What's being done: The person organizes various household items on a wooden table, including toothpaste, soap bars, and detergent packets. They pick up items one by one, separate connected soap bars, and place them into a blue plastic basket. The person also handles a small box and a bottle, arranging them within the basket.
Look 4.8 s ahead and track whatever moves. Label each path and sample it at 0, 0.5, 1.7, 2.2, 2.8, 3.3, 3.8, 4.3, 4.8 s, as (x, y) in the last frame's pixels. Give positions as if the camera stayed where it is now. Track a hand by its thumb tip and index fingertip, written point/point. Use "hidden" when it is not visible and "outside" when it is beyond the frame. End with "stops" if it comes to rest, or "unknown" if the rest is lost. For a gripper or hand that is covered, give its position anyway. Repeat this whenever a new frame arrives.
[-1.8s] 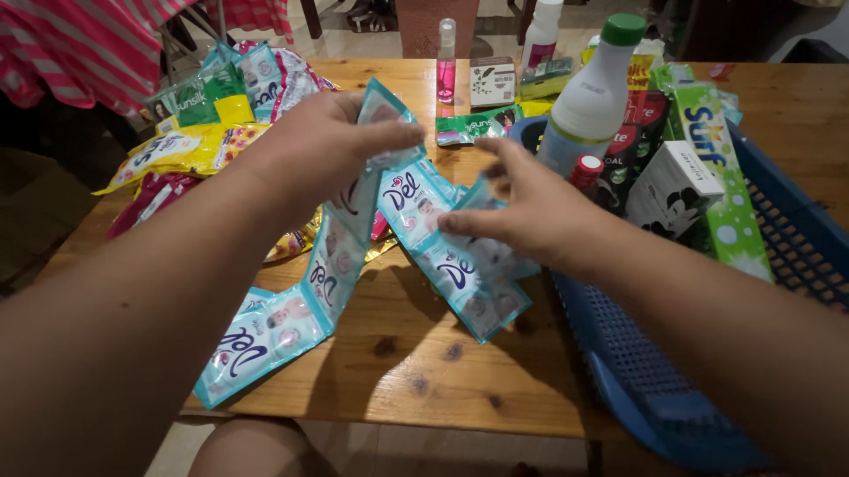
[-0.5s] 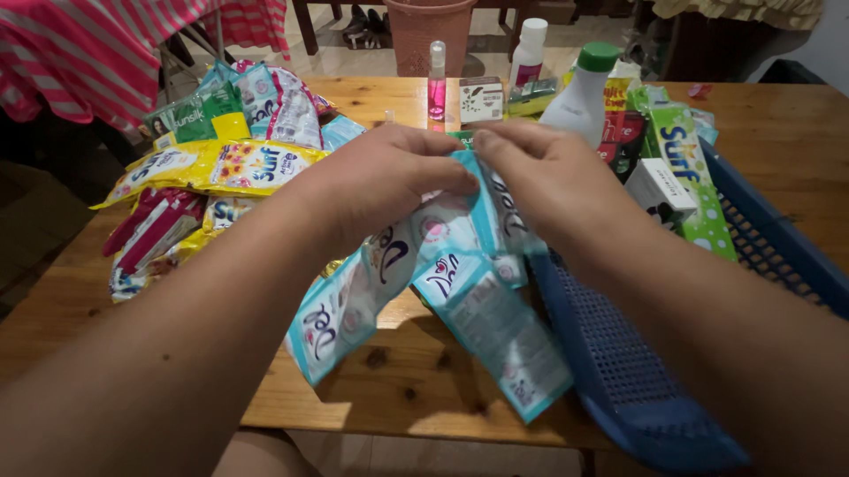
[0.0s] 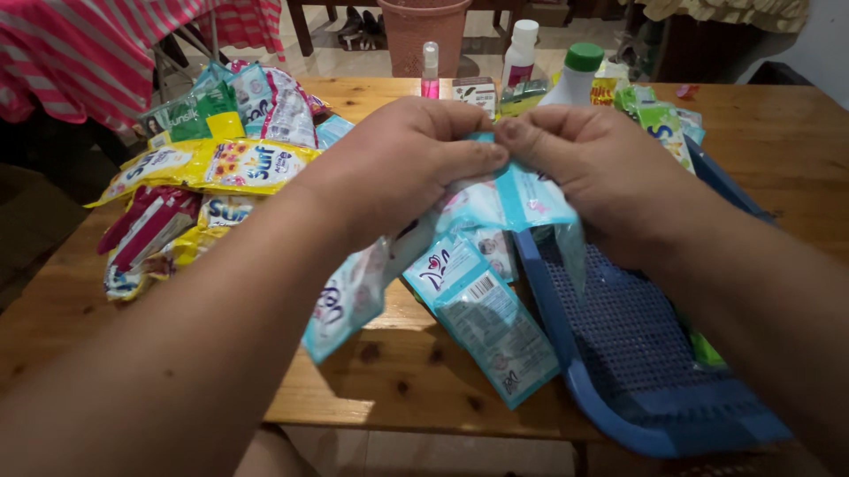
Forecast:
light blue Del sachet strip: (418, 238) (419, 269) (411, 292) (409, 300) (404, 308) (399, 301) (396, 295) (403, 294) (448, 279)
pair of light blue Del sachets: (550, 219) (557, 241) (556, 276) (552, 279) (555, 284) (563, 266) (582, 265) (546, 240) (602, 251)
left hand: (499, 157)/(510, 162) (507, 200)/(498, 203) (495, 282)/(475, 259) (485, 272)/(480, 255) (481, 294)/(469, 273) (487, 263)/(471, 248) (482, 259)/(473, 241) (479, 222)/(473, 176) (437, 260)/(428, 272)
right hand: (508, 126)/(488, 142) (506, 168)/(496, 194) (508, 245)/(501, 239) (496, 260)/(494, 269) (499, 286)/(497, 282) (508, 243)/(506, 254) (520, 258)/(517, 266) (491, 210)/(491, 205) (557, 195)/(554, 201)

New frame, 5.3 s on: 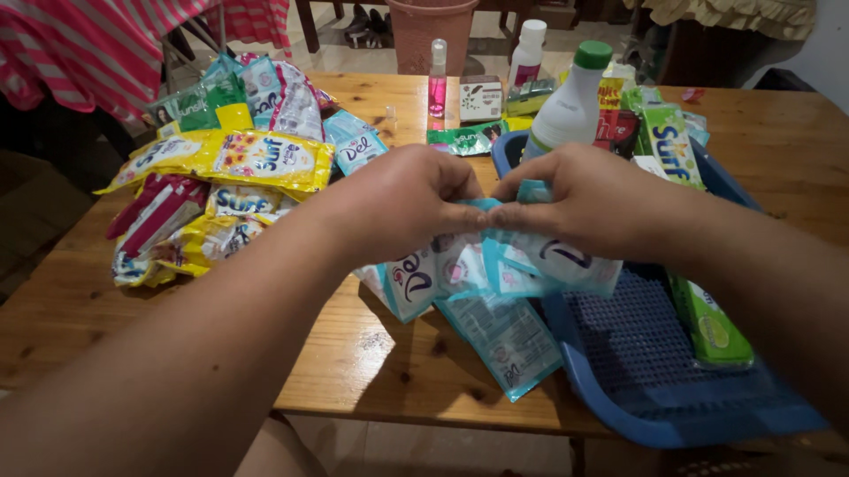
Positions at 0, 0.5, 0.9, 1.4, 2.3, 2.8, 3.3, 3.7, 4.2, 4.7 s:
light blue Del sachet strip: (431, 269) (446, 259) (443, 247) (430, 251) (423, 271) (443, 255) (439, 271) (447, 260) stops
pair of light blue Del sachets: (557, 256) (557, 234) (554, 225) (553, 244) (567, 276) (591, 259) (601, 279) (615, 261) (627, 271) (616, 228)
left hand: (486, 224)/(472, 222) (498, 195)/(490, 201) (501, 178)/(493, 183) (492, 209)/(488, 207) (493, 271)/(479, 256) (509, 223)/(515, 217) (506, 287)/(483, 259) (527, 244)/(528, 230) (526, 262)/(519, 238) (545, 233)/(496, 226)
right hand: (488, 224)/(489, 214) (496, 185)/(497, 198) (512, 158)/(505, 172) (494, 208)/(508, 207) (497, 258)/(502, 255) (529, 206)/(517, 213) (519, 271)/(526, 267) (543, 215)/(542, 229) (547, 245)/(541, 243) (612, 156)/(608, 187)

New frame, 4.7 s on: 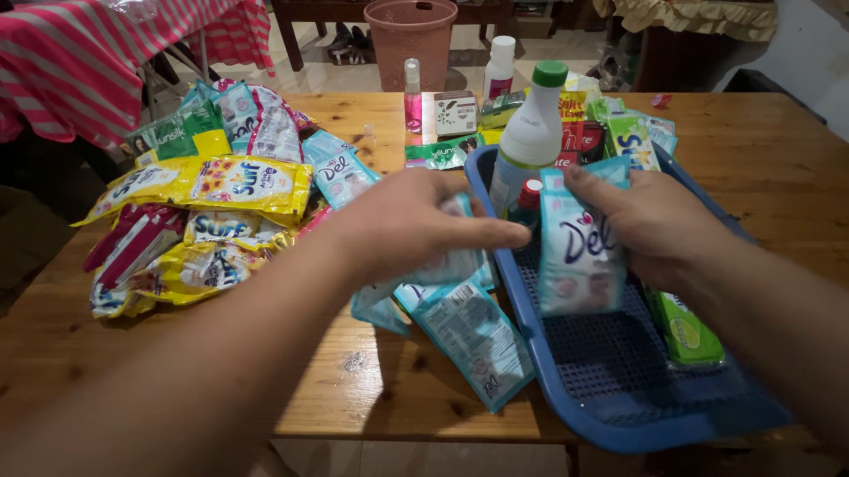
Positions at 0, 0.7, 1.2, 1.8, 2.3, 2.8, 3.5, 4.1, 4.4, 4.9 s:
light blue Del sachet strip: (418, 272) (517, 266) (502, 253) (489, 268) (485, 256) (488, 243) (467, 267) (445, 255) (456, 237) (451, 304)
pair of light blue Del sachets: (581, 238) (573, 231) (558, 245) (556, 233) (531, 276) stops
light blue Del sachet: hidden hidden hidden hidden hidden hidden (539, 268) (550, 276) (554, 260) (549, 297)
left hand: (507, 247)/(465, 241) (554, 237)/(515, 236) (496, 191)/(484, 232) (490, 201)/(486, 193) (498, 177)/(489, 164) (456, 243)/(462, 250) (468, 234)/(461, 244) (483, 216)/(475, 232) (489, 182)/(485, 191) (483, 301)/(467, 294)
right hand: (575, 168)/(576, 198) (570, 242)/(556, 231) (558, 254)/(557, 246) (548, 255)/(586, 237) (517, 200)/(509, 192) (556, 174)/(576, 152) (475, 209)/(485, 223) (488, 203)/(479, 228) (499, 155)/(489, 194) (486, 271)/(498, 275)

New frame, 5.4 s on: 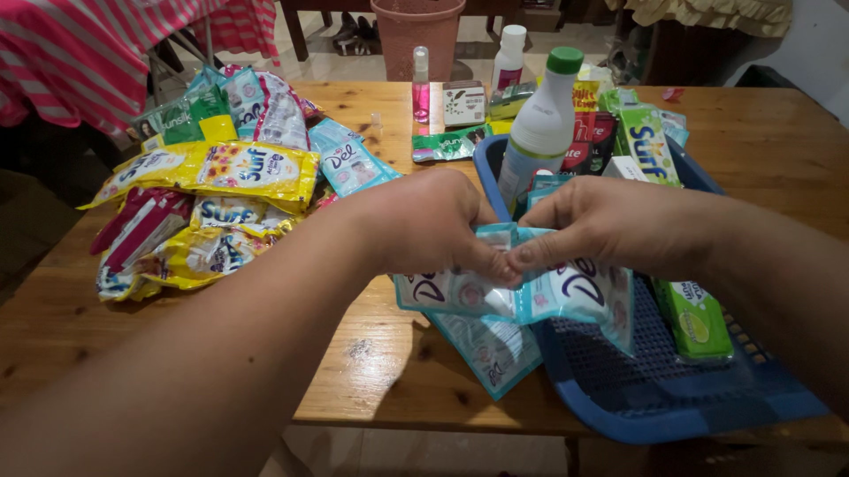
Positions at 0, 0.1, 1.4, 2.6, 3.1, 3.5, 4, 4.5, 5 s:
light blue Del sachet strip: (471, 285) (472, 282) (454, 295) (460, 279) (446, 253) (441, 193) (450, 210) (516, 196) (602, 221)
light blue Del sachet: (577, 289) (575, 286) (574, 282) (613, 279) (614, 271) (549, 201) (534, 169) (522, 193) (619, 224)
left hand: (510, 290)/(497, 271) (514, 285)/(500, 267) (508, 287)/(491, 273) (521, 258)/(519, 251) (477, 204)/(480, 212) (419, 177)/(431, 166) (437, 205)/(438, 185) (442, 161)/(494, 167) (487, 197)/(498, 212)
right hand: (519, 261)/(519, 270) (515, 248)/(512, 264) (526, 260)/(522, 270) (559, 237)/(546, 257) (575, 217)/(553, 255) (588, 144)/(563, 154) (586, 148)/(561, 143) (563, 160)/(558, 153) (612, 177)/(606, 178)

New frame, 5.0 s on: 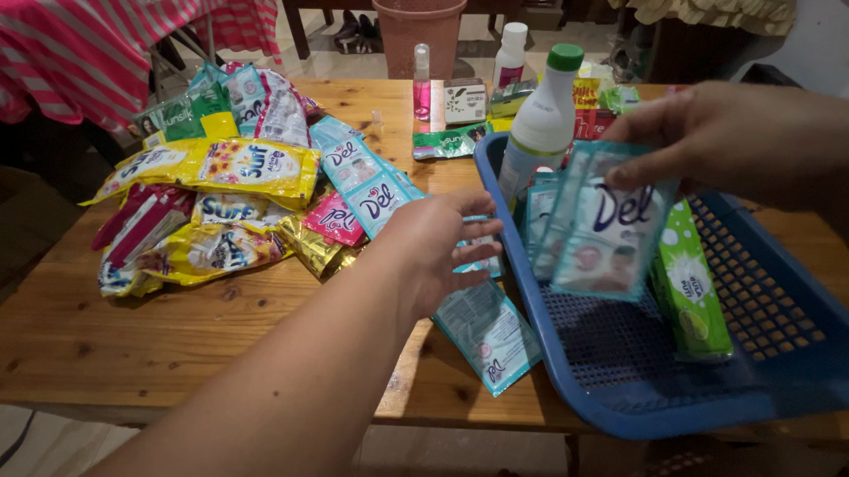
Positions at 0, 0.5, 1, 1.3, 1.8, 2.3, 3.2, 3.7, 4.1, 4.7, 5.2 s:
light blue Del sachet strip: (597, 219) (569, 254) (564, 246) (561, 239) (566, 227) stops
light blue Del sachet: (614, 223) (577, 254) (569, 250) (566, 246) (569, 239) stops
long light blue Del sachet strip: (378, 199) (378, 199) (378, 199) (378, 199) (385, 210) (384, 190) (343, 172) (360, 194) (340, 164) (338, 155) (334, 151)
short light blue Del sachet strip: (487, 331) (487, 331) (487, 331) (487, 331) (487, 331) (487, 331) (487, 331) (453, 319) (470, 336) (480, 339) (480, 339)
left hand: (484, 196)/(495, 211) (485, 211)/(498, 221) (470, 226)/(472, 233) (417, 240)/(411, 245) (413, 250)/(409, 254) (411, 200)/(408, 200) (400, 234)/(413, 187) (388, 270)/(389, 250) (407, 218)/(397, 200) (420, 175)/(417, 148) (435, 193)/(439, 172)
right hand: (609, 176)/(603, 177) (579, 231)/(573, 218) (562, 235)/(571, 197) (559, 242)/(573, 182) (561, 213)/(581, 145) (425, 278)/(437, 189) (494, 308)/(483, 261) (470, 336)/(457, 263) (446, 270)/(441, 203) (456, 201)/(448, 160) (453, 210)/(448, 166)

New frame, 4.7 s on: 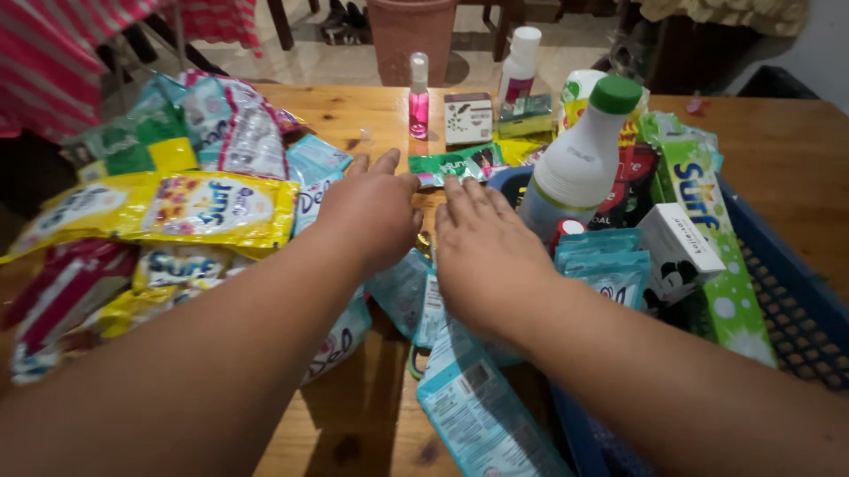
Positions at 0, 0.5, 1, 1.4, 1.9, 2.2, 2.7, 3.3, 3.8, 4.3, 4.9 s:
green Sunsilk sachet: (456, 164) (456, 164) (452, 183) (435, 207) (458, 167) (473, 158) (477, 151) (508, 148) (428, 218) (413, 296) (439, 284)
left hand: (415, 218)/(412, 184) (432, 231)/(436, 204) (410, 184)/(415, 182) (408, 201)/(394, 191) (405, 236)/(390, 214) (392, 235)/(380, 212) (365, 225)/(371, 203) (393, 195)/(418, 212) (394, 186)/(401, 198) (410, 233)/(427, 255) (414, 232)/(435, 248)
right hand: (460, 256)/(450, 203) (457, 266)/(450, 210) (440, 253)/(441, 201) (451, 168)/(430, 201) (453, 197)/(446, 207) (457, 202)/(444, 212) (455, 208)/(430, 220) (503, 164)/(482, 173) (453, 196)/(465, 238) (425, 263)/(417, 245) (475, 259)/(468, 200)

